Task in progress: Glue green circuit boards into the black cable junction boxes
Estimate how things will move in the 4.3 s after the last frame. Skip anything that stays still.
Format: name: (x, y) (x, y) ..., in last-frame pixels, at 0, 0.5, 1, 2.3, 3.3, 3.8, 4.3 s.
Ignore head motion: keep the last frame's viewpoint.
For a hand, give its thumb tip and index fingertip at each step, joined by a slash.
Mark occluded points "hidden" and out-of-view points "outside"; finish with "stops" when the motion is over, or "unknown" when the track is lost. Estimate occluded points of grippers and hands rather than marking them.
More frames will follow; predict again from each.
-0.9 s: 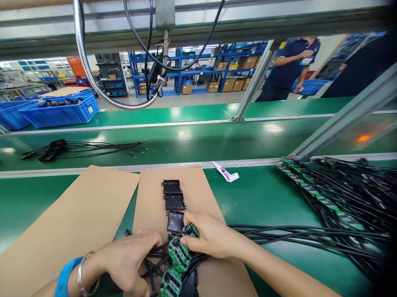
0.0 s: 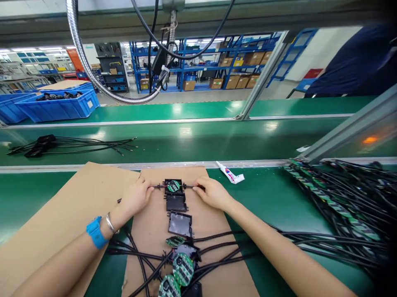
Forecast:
round green circuit board with cables: (176, 242) (176, 237) (177, 202) (177, 198) stops
round green circuit board with cables: (183, 268) (183, 268) (183, 268) (175, 224) stops
round green circuit board with cables: (169, 288) (169, 288) (169, 288) (169, 288) (169, 288) (176, 282) (176, 247)
black junction box: (189, 252) (189, 252) (189, 252) (189, 252) (183, 254) (176, 247) (176, 247)
left hand: (151, 185)/(150, 190) (155, 257)/(153, 259) (158, 199)/(156, 203) (158, 225)/(162, 221) (157, 265)/(179, 253) (153, 265)/(162, 257) (151, 243)/(153, 242)
right hand: (196, 186)/(197, 190) (190, 239)/(190, 245) (200, 201)/(200, 208) (196, 214)/(191, 217) (203, 291)/(202, 261) (209, 265)/(199, 257) (202, 237)/(202, 243)

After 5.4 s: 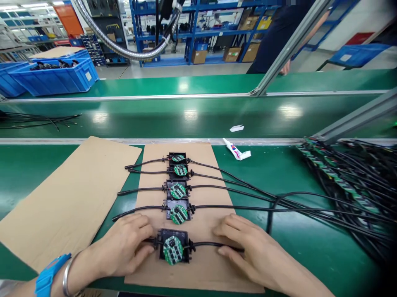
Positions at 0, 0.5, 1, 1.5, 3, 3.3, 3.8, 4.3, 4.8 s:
white glue tube: (236, 151) (234, 145) (203, 156) (196, 165) (199, 149) (186, 143) (178, 144) (180, 145) (185, 145)
left hand: (147, 247)/(153, 243) (174, 188)/(175, 192) (201, 160)/(194, 168) (198, 165)/(195, 176) (191, 187)/(193, 187) (180, 182)/(183, 167) stops
right hand: (225, 248)/(219, 244) (235, 139)/(235, 142) (205, 154)/(205, 158) (198, 164)/(194, 178) (197, 150)/(196, 157) (182, 142)/(188, 147) (176, 144)/(180, 148) (177, 145)/(184, 148) (183, 146)/(189, 148)

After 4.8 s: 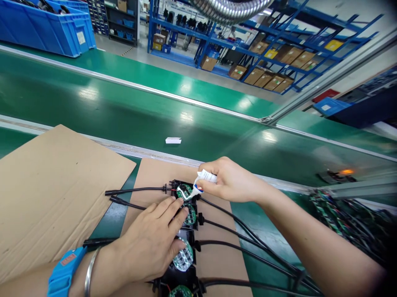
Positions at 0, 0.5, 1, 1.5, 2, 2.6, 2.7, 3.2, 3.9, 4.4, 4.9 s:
white glue tube: (202, 181) (198, 177) (199, 197) (204, 208) (210, 210) (214, 206) (215, 231) (197, 249) (207, 252) (215, 253) outside
left hand: (186, 240)/(189, 211) (186, 241)/(188, 211) (182, 256)/(190, 238) (178, 252)/(187, 234) (178, 251)/(187, 235) (175, 255)/(181, 253) (164, 249)/(163, 260) (160, 243)/(165, 249) (158, 242)/(163, 251) (162, 246)/(164, 252) outside
right hand: (199, 183)/(207, 189) (195, 177)/(201, 182) (195, 198)/(204, 204) (202, 210)/(216, 218) (207, 211)/(217, 218) (211, 210)/(221, 217) (209, 230)/(219, 239) (194, 250)/(200, 259) (204, 250)/(207, 261) (211, 252)/(217, 262) outside

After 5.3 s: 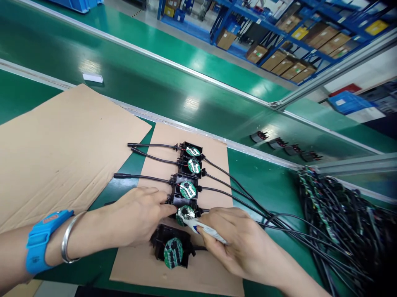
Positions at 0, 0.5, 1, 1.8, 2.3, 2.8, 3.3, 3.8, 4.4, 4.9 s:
round green circuit board with cables: (174, 252) (174, 252) (174, 252) (174, 252) (174, 252) (174, 252) (174, 252) (174, 252) (171, 250) (182, 262)
white glue tube: (205, 230) (212, 230) (214, 221) (197, 270) (204, 276) (204, 260) (241, 276) (256, 156) (268, 161) (268, 161)
left hand: (159, 217)/(177, 212) (157, 214)/(176, 211) (158, 217)/(177, 213) (163, 259)/(168, 241) (162, 257)/(169, 242) (163, 256)/(167, 245) (163, 264)/(173, 243) (170, 237)/(171, 235) (143, 237)/(148, 237) (161, 254)/(162, 259)
right hand: (206, 226)/(204, 235) (214, 228)/(207, 231) (214, 221)/(214, 227) (201, 268)/(191, 273) (208, 273)/(202, 283) (203, 256)/(209, 271) (236, 270)/(230, 272) (263, 152)/(260, 153) (213, 259)/(205, 254) unknown

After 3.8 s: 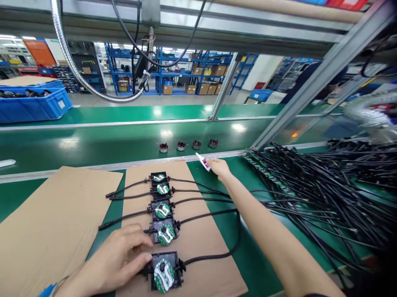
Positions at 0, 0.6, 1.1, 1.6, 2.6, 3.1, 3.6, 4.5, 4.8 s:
round green circuit board with cables: (164, 276) (163, 275) (170, 278) (164, 268) (162, 266) (165, 266) (165, 266) (165, 261) (158, 261)
black junction box: (165, 271) (165, 271) (165, 271) (165, 271) (165, 271) (165, 271) (165, 271) (165, 267) (160, 263)
left hand: (148, 254)/(151, 253) (134, 275)/(138, 271) (145, 275)/(148, 281) (147, 267)/(151, 272) (146, 271)/(151, 278) (154, 287)/(165, 280) (150, 292)/(166, 288) outside/(176, 269) (149, 255)/(161, 240)
right hand: (205, 158)/(207, 159) (195, 261)/(187, 259) unknown

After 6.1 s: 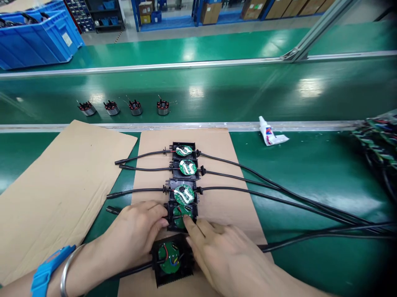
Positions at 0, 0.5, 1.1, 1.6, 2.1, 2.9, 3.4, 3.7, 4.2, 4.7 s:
left hand: (163, 217)/(168, 221) (156, 222)/(163, 221) (169, 232)/(181, 223) (170, 235)/(180, 226) (177, 243)/(187, 221) (167, 233)/(186, 220) (160, 212)/(163, 219) (158, 199)/(164, 196) (166, 192)/(168, 191) (167, 189)/(168, 190)
right hand: (200, 243)/(185, 219) (197, 244)/(181, 215) (209, 246)/(199, 233) (203, 219)/(207, 232) (205, 218)/(205, 223) (210, 218)/(205, 228) (165, 236)/(166, 211) (203, 216)/(191, 206) (226, 226)/(210, 229) (194, 208)/(184, 192)

